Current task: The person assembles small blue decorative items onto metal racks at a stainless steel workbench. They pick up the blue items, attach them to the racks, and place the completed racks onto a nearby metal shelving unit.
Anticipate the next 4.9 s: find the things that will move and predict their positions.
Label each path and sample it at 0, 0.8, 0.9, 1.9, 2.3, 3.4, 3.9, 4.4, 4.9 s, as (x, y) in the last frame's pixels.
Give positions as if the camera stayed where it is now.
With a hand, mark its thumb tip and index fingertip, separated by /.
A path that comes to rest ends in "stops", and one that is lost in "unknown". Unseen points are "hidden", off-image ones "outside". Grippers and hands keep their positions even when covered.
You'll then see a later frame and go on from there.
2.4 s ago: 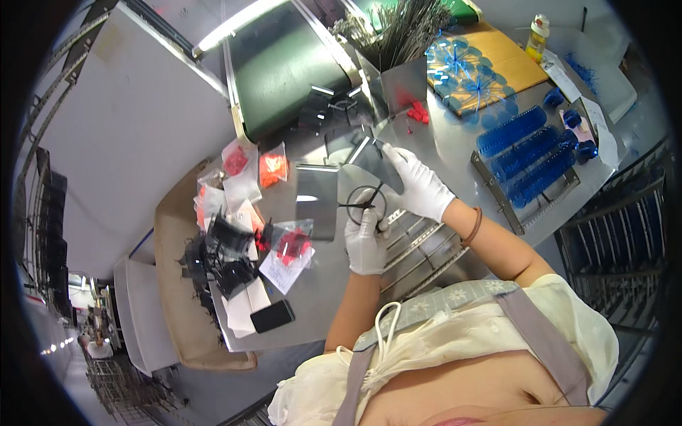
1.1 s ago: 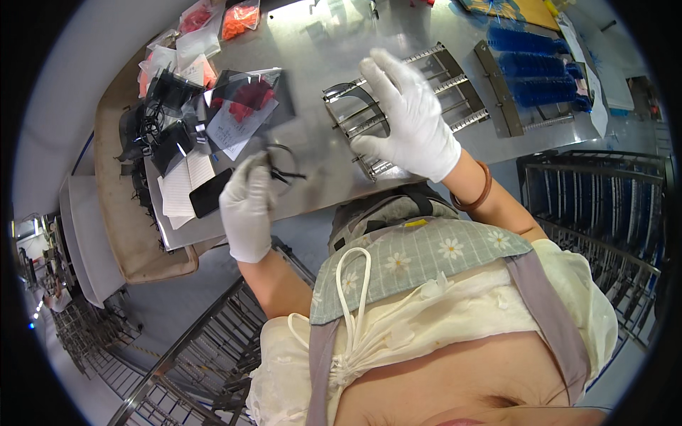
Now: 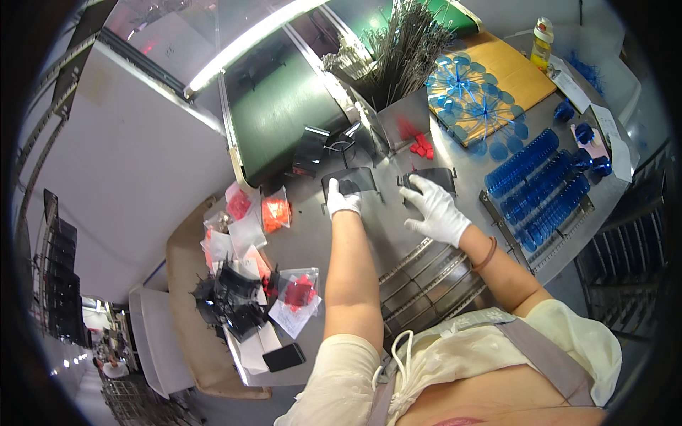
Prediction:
metal rack for dark visors: (428, 288) (428, 288) (428, 288) (428, 288) (428, 288) (428, 288) (417, 290) (382, 304) (381, 307)
black ring sprue: (343, 144) (310, 321) (309, 322) (288, 354) (289, 368) (262, 389) hidden hidden hidden
dark tinted visor: (351, 183) (352, 305) (348, 297) (399, 296) (399, 296) (399, 296) (399, 296) hidden hidden
dark tinted visor: hidden hidden hidden (278, 324) (400, 277) (423, 287) (420, 283) hidden hidden
dark tinted visor: hidden (252, 348) (245, 355) (252, 380) (228, 379) hidden hidden hidden hidden
left hand: (329, 176)/(335, 174) (322, 318)/(298, 295) (297, 330)/(275, 304) (297, 356)/(262, 336) (305, 370)/(279, 346) (258, 398)/(253, 379) (341, 319)/(328, 301) (338, 310)/(330, 301) (511, 288)/(512, 282)
right hand: (408, 222)/(404, 190) (362, 310)/(346, 283) (369, 310)/(350, 282) (380, 313)/(390, 270) (414, 310)/(405, 284) (422, 322)/(417, 279) (422, 285)/(435, 269) (405, 291)/(400, 252) (509, 124)/(508, 122)

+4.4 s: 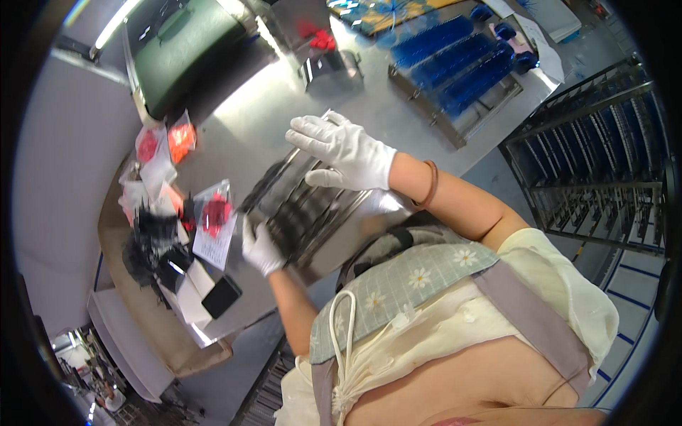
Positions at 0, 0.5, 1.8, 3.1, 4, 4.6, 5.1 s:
metal rack of blue lenses: (453, 77) (453, 77) (445, 71) (642, 116) stops
blue spoked lens sprues: outside outside outside outside (521, 23) (498, 10) (497, 7)
left hand: (259, 225)/(250, 217) (441, 155)/(441, 150) (466, 140)/(460, 141) (480, 75)/(481, 56) (579, 46)/outside (559, 2)/outside (565, 17)/outside
right hand: (316, 169)/(302, 127) (419, 17)/(419, 18) outside outside (575, 24)/(555, 24) (544, 54)/(527, 71) (513, 73)/(494, 61)

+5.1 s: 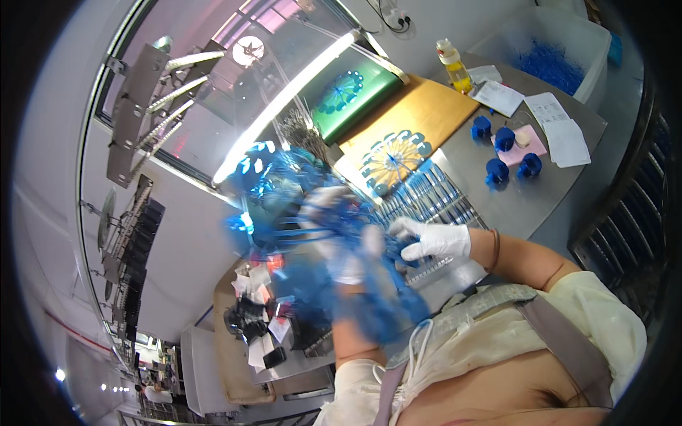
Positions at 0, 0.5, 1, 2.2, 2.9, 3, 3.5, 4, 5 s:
blue spoked lens sprues: (330, 229) (420, 206) (380, 216) (400, 305) (321, 280) (342, 306) (385, 305) (412, 268) (421, 283)
stack of blue lenses: hidden hidden hidden (448, 285) (437, 300) (433, 251) (443, 277) (444, 320) (435, 336)
left hand: (358, 212)/(349, 190) (419, 216)/(391, 186) (394, 213)/(373, 198) (378, 329)/(386, 292) (352, 290)/(330, 259) (360, 339)/(362, 290) (385, 319)/(393, 288) (420, 277)/(434, 280) (432, 295)/(438, 283)
right hand: (399, 251)/(390, 242) (402, 240)/(394, 229) (409, 243)/(400, 234) (429, 301)/(411, 302) (425, 302)/(412, 293) (422, 264)/(413, 239) (433, 299)/(416, 281) (435, 318)/(419, 323) (432, 329)/(411, 331)

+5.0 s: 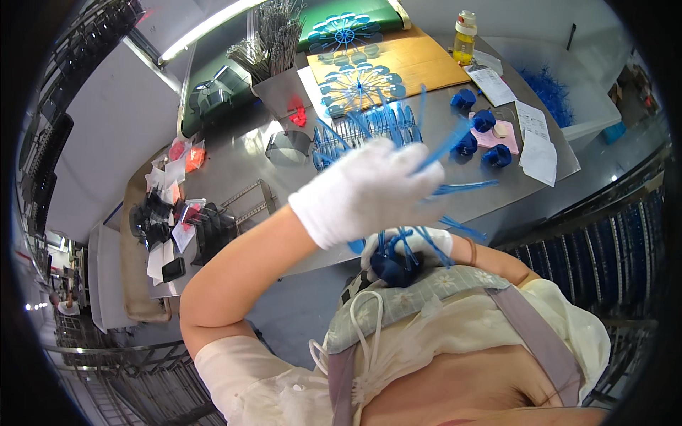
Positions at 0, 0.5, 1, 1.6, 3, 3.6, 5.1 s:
metal rack of blue lenses: (368, 138) (368, 138) (368, 138) (368, 138) (368, 138) (368, 138) (386, 165)
blue spoked lens sprues: (400, 186) (364, 165) (238, 115) hidden hidden hidden hidden
stack of blue lenses: (394, 263) (408, 240) (417, 263) (455, 213) (336, 244) (361, 253) hidden
left hand: (407, 207)/(423, 191) (369, 178)/(376, 127) (301, 74)/(273, 51) (457, 214)/(468, 188) (352, 259)/(341, 228) (372, 269)/(375, 238) (380, 218)/(377, 179)
right hand: (396, 251)/(360, 252) (397, 245)/(379, 234) (417, 279)/(396, 267) (456, 209)/(445, 183) (335, 221)/(321, 197) (404, 202)/(397, 175) (446, 190)/(437, 165)

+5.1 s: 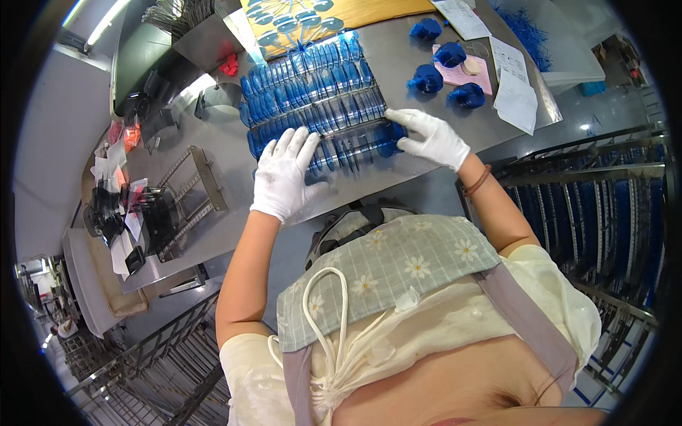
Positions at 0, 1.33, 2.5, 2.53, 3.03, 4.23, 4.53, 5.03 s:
metal rack of blue lenses: (320, 117) (306, 105) (306, 105) (306, 105) (313, 106) (336, 121) (332, 118) (333, 115)
thin metal rod: hidden hidden (103, 68) (105, 97) (240, 179) (282, 200) (287, 201) (294, 198)
left hand: (319, 180)/(311, 135) (204, 29)/(188, 23) (71, 96)/(59, 98) (67, 122)/(55, 127) (204, 188)/(197, 182) (245, 212)/(243, 211) (255, 216)/(253, 215) (270, 208)/(268, 207)
right hand: (398, 142)/(386, 111) (338, 166)/(325, 125) (348, 135)/(349, 94) (343, 140)/(341, 97) (282, 179)/(258, 153) (297, 193)/(271, 169) (301, 199)/(270, 170) (308, 199)/(273, 169)

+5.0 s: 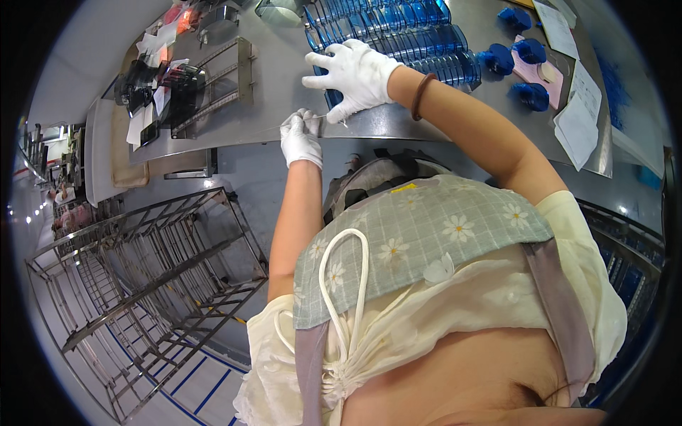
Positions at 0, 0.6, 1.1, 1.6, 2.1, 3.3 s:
metal rack of blue lenses: (389, 48) (382, 50) (388, 51) (371, 60) (456, 225) hidden
left hand: (295, 117)/(293, 115) (262, 134)/(275, 149) (335, 117)/(330, 119) (318, 138)/(305, 142) (322, 179)/(324, 172) (417, 139)/(435, 111)
right hand: (331, 117)/(309, 77) (401, 87)/(375, 64) (419, 44)/(412, 14) (403, 110)/(392, 105) (478, 245)/(496, 226) unknown

